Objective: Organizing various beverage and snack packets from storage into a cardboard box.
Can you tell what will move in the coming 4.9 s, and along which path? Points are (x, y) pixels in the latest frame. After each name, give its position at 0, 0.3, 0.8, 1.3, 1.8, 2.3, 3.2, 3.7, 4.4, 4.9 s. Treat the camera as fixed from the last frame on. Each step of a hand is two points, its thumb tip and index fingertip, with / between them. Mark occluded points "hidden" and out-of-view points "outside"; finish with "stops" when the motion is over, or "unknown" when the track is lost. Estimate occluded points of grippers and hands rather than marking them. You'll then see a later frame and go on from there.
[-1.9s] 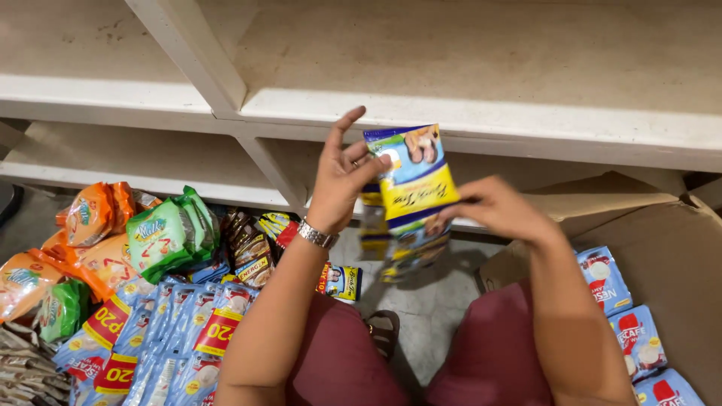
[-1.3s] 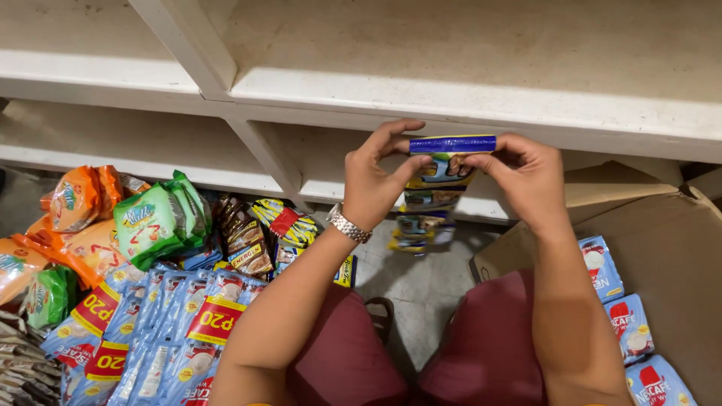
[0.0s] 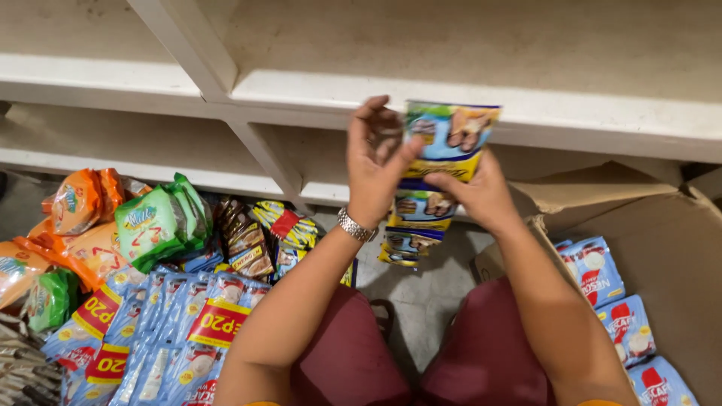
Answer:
yellow and blue Birch Tree sachet strip: (440, 169) (486, 140) (439, 137) (443, 118) (494, 142) (461, 183) (465, 159) (425, 183) (407, 200) (419, 186)
left hand: (410, 137)/(378, 101) (454, 183)/(449, 167) (416, 144)/(411, 139) (416, 147)/(410, 145) (456, 205)/(455, 171) (447, 182)/(450, 168) (443, 177)/(435, 162) (416, 159)/(423, 154) (405, 166)/(421, 169) (396, 137)/(426, 153)
right hand: (430, 180)/(443, 148) (481, 137)/(497, 114) (442, 160)/(443, 151) (451, 156)/(451, 153) (504, 121)/(516, 109) (506, 140)/(512, 119) (498, 141)/(502, 117) (488, 170)/(471, 153) (425, 238)/(405, 173) (435, 192)/(449, 144)

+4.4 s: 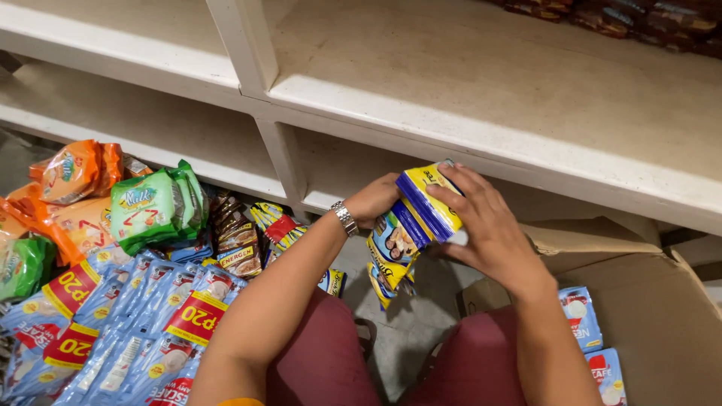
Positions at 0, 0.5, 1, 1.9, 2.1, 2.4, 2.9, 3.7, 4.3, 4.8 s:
yellow and blue Birch Tree sachet strip: (417, 220) (432, 208) (450, 198) (445, 214) (447, 182) (381, 195) (445, 252) (463, 213) (490, 179) (481, 174)
left hand: (417, 189)/(430, 194) (415, 159)/(439, 179) (436, 179)/(427, 131) (435, 178)/(451, 176) (435, 188)/(440, 150) (395, 183)/(409, 162) (404, 246)/(450, 232) (447, 186)/(443, 178) (487, 215)/(462, 162) (473, 204)/(461, 185)
right hand: (434, 257)/(428, 192) (448, 215)/(473, 170) (466, 201)/(515, 151) (468, 215)/(501, 163) (469, 216)/(494, 148) (442, 242)/(430, 237) (497, 194)/(490, 200) (507, 223)/(467, 179) (495, 183)/(496, 165) (488, 188)/(494, 168)

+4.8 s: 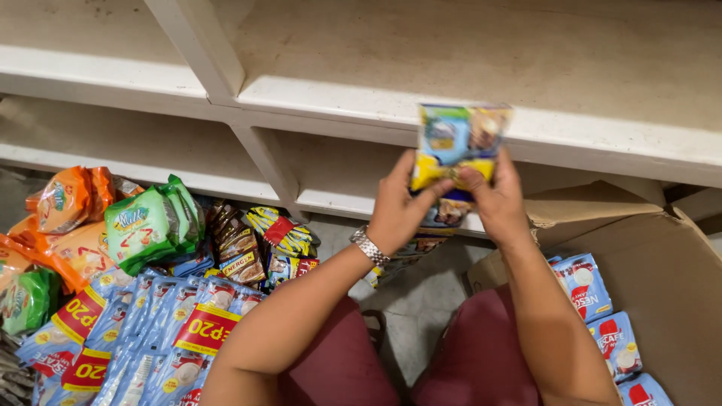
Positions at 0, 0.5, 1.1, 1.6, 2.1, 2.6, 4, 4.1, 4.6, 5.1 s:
yellow and blue Birch Tree sachet strip: (457, 152) (441, 158) (433, 176) (453, 174) (433, 165) (375, 156) (439, 184) (436, 184) (398, 155) (421, 169)
left hand: (451, 185)/(437, 166) (437, 176)/(428, 147) (411, 164)/(394, 127) (429, 177)/(431, 148) (440, 181)/(417, 141) (378, 143)/(344, 116) (444, 195)/(395, 126) (438, 188)/(389, 126) (381, 146)/(320, 105) (401, 157)/(334, 115)
right hand: (467, 166)/(471, 144) (437, 188)/(442, 157) (472, 191)/(472, 182) (486, 157)/(496, 160) (455, 167)/(462, 145) (423, 229)/(414, 217) (465, 161)/(472, 163) (472, 159)/(477, 147) (471, 224)/(461, 175) (505, 209)/(522, 171)

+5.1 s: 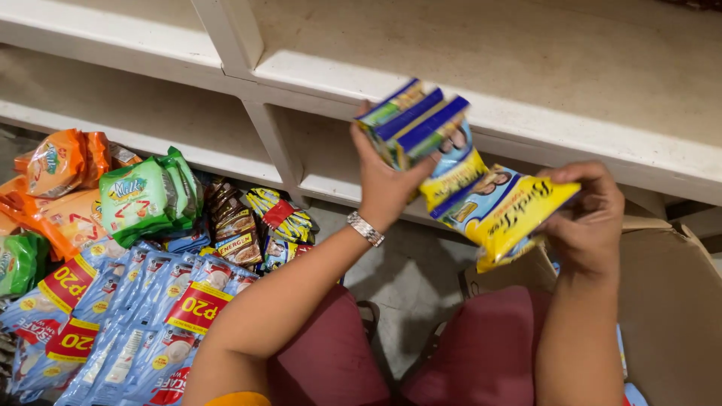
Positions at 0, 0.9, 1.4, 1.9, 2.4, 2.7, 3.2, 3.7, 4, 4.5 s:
yellow and blue Birch Tree sachet strip: (451, 169) (477, 210) (478, 225) (592, 310) (628, 404) outside outside outside outside outside
left hand: (431, 154)/(366, 102) (451, 195)/(446, 197) (448, 191)/(486, 220) (585, 277)/(566, 234) (676, 393)/(630, 362) outside/(610, 404) outside outside outside outside
right hand: (533, 219)/(557, 183) (498, 180)/(499, 158) (489, 213)/(492, 191) (649, 317)/(646, 285) outside/(628, 380) outside outside outside outside outside

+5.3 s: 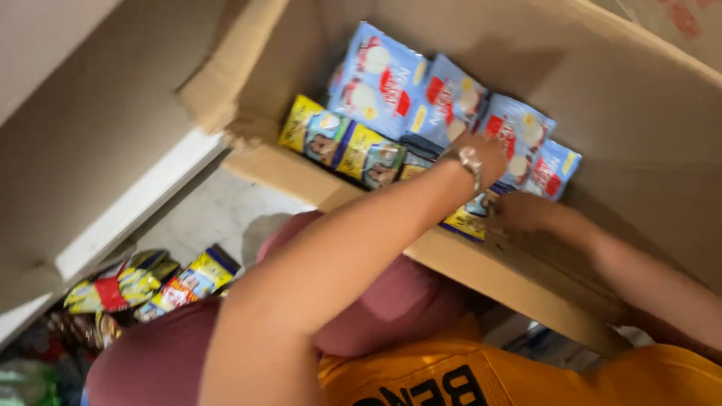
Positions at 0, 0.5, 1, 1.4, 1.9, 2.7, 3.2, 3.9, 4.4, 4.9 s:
yellow and blue Birch Tree sachet strip: (474, 214) hidden hidden hidden hidden hidden hidden hidden (559, 211) (559, 211)
blue Nescafe multipack with Save P20 band: outside outside outside outside (199, 404) (114, 357) (101, 372) (109, 360) (517, 113) (524, 74)
left hand: (484, 170)/(490, 163) (88, 367)/(50, 320) outside/(129, 404) (188, 405)/outside (212, 391)/outside (141, 362)/(131, 340) (85, 404)/(98, 359) outside/(4, 349) (431, 145)/(393, 87) (438, 74)/(429, 51)
right hand: (480, 226)/(504, 229) (362, 178)/(366, 166) (131, 376)/(116, 351) (186, 322)/(174, 294) (191, 318)/(178, 296) (149, 337)/(140, 309) (169, 305)/(145, 277) (363, 206)/(339, 198) (617, 102)/(586, 119) (580, 112)/(582, 93)

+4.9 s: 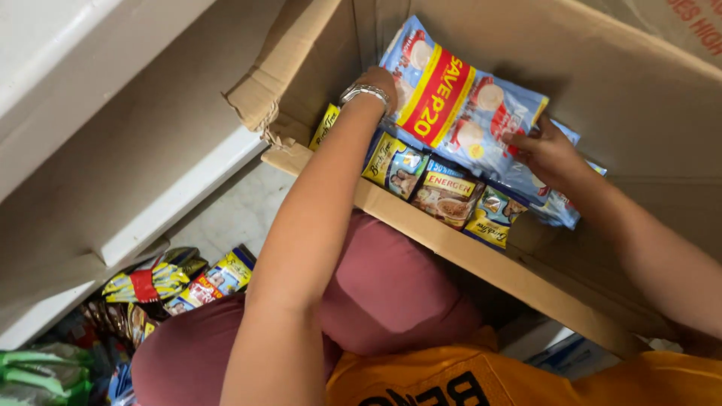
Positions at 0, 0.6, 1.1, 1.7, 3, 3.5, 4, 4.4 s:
blue Nescafe multipack with Save P20 band: (457, 101) (440, 102) (414, 90) (314, 298) stops
light blue Nescafe sachet strip: outside outside outside outside outside (223, 382) (171, 350) outside
left hand: (387, 102)/(379, 82) (405, 99)/(406, 76) (399, 109)/(405, 64) (175, 375)/(113, 331) outside outside outside outside
right hand: (510, 133)/(512, 116) (480, 145)/(504, 95) (438, 146)/(427, 109) (178, 295)/(167, 285) outside (167, 392)/(160, 387) (122, 376)/(103, 392) outside/(153, 403)

